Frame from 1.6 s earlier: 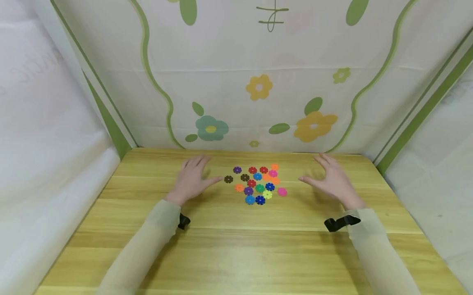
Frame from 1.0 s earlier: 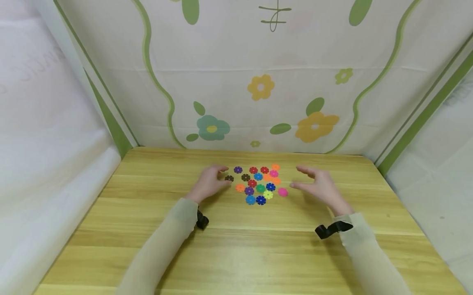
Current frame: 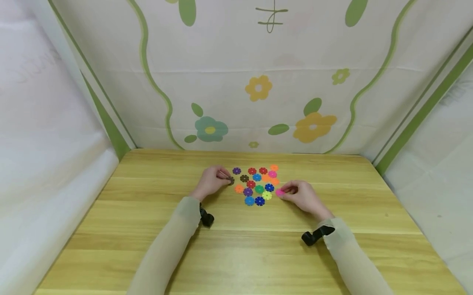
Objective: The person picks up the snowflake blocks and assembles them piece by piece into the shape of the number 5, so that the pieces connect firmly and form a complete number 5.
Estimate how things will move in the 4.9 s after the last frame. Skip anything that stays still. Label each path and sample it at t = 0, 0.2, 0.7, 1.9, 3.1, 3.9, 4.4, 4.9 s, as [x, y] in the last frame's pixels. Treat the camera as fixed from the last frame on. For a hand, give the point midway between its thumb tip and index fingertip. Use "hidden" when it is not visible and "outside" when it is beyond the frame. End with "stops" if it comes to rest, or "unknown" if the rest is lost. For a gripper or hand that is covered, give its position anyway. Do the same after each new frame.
brown snowflake block: [231, 180] [232, 181] [241, 182] [253, 185] [254, 186] [255, 185] [256, 185] [263, 182]
pink snowflake block: [280, 193] [281, 193] [280, 192] [263, 187] [261, 189] [264, 187] [265, 187] [271, 184]
left hand: [230, 180] [231, 181] [237, 183] [250, 188] [253, 190] [253, 187] [253, 187] [247, 191]
right hand: [281, 194] [281, 193] [280, 192] [263, 185] [261, 184] [259, 188] [259, 188] [266, 185]

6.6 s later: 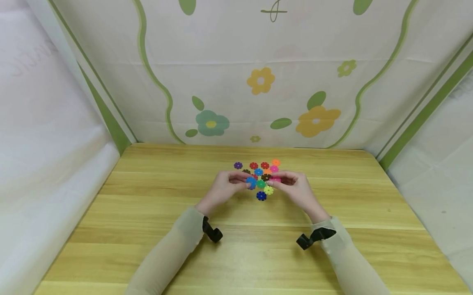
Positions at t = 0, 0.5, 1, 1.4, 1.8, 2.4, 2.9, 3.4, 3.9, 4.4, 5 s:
light blue snowflake block: [251, 182] [253, 180] [255, 182] [256, 182] [255, 183] [253, 179] [258, 176] stops
left hand: [251, 183] [251, 180] [253, 180] [254, 181] [254, 180] [249, 175] [239, 174] [242, 183] [243, 185] [242, 181] [244, 180]

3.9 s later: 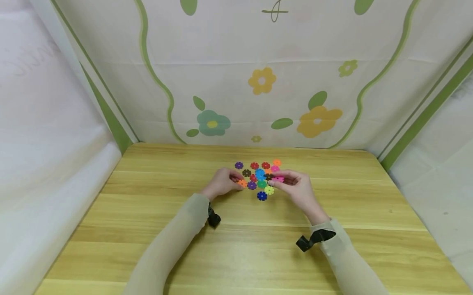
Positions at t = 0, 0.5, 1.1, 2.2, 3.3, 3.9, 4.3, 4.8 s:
brown snowflake block: [269, 177] [270, 177] [269, 178] [267, 181] [269, 187] [269, 188] [269, 189] [269, 193]
pink snowflake block: [279, 179] [279, 180] [278, 181] [276, 182] [277, 190] [276, 198] [277, 189] [274, 189]
light blue snowflake block: [260, 175] [261, 175] [260, 176] [258, 181] [261, 186] [263, 185] [261, 188] [261, 193]
orange snowflake block: [242, 184] [242, 182] [246, 178] [249, 180] [251, 182] [250, 182] [251, 185] [250, 189]
left hand: [244, 185] [243, 181] [244, 180] [248, 183] [251, 185] [249, 184] [250, 187] [250, 193]
right hand: [272, 180] [273, 180] [271, 181] [267, 181] [261, 188] [264, 187] [262, 191] [262, 195]

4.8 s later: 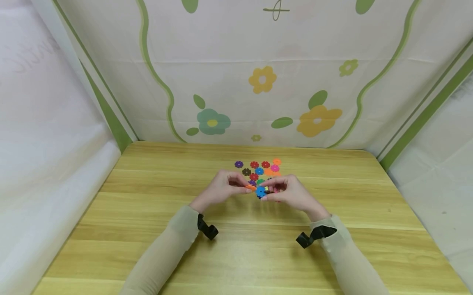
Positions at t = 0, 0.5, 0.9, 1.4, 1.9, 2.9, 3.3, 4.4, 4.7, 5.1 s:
brown snowflake block: [269, 192] [268, 188] [268, 186] [276, 182] [276, 184] [278, 184] [279, 183] [278, 183] stops
pink snowflake block: [274, 188] [277, 187] [277, 186] [285, 183] stops
light blue snowflake block: [261, 192] [260, 187] [260, 185] [268, 181] [268, 182] [269, 183] [271, 181] [269, 181] stops
orange snowflake block: [251, 188] [251, 184] [251, 183] [259, 179] [258, 180] [260, 181] [261, 179] [260, 180] stops
purple snowflake block: [239, 164] [239, 164] [239, 164] [239, 164] [239, 165] [239, 164] [244, 170] [250, 179] stops
left hand: [250, 192] [250, 188] [250, 187] [242, 171] [238, 161] [238, 165] [242, 169] [247, 180] [249, 180] [251, 181]
right hand: [262, 194] [260, 189] [260, 187] [269, 183] [268, 184] [270, 185] [271, 183] [269, 184] [268, 185] [265, 184]

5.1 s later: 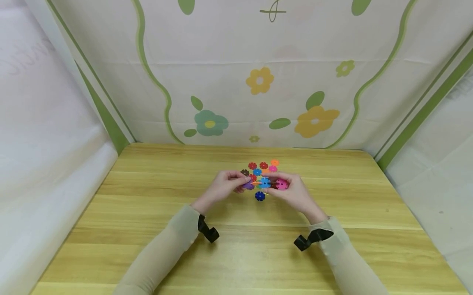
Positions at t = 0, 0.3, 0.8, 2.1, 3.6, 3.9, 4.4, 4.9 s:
left hand: [249, 182] [251, 184] [253, 185] [248, 178] [245, 175] [242, 171] [251, 184] [250, 187]

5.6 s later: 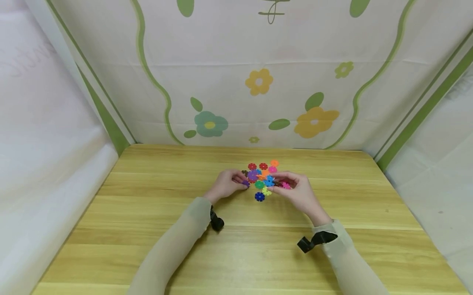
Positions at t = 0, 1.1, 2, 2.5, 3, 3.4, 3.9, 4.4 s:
brown snowflake block: [278, 184] [276, 183] [274, 191] [274, 196] [277, 199] [275, 204] [267, 208] [267, 210]
pink snowflake block: [287, 186] [284, 185] [280, 197] [277, 204] [282, 206] [279, 211] [268, 216] [267, 218]
light blue snowflake block: [270, 181] [268, 180] [267, 186] [268, 189] [271, 193] [271, 195] [266, 199] [266, 200]
orange snowflake block: [262, 178] [261, 176] [261, 180] [264, 182] [266, 185] [266, 187] [265, 190] [264, 191]
purple snowflake block: [253, 175] [252, 173] [255, 175] [258, 174] [258, 179] [260, 181] stops
purple snowflake block: [245, 184] [244, 176] [248, 178] [251, 179] [253, 183] stops

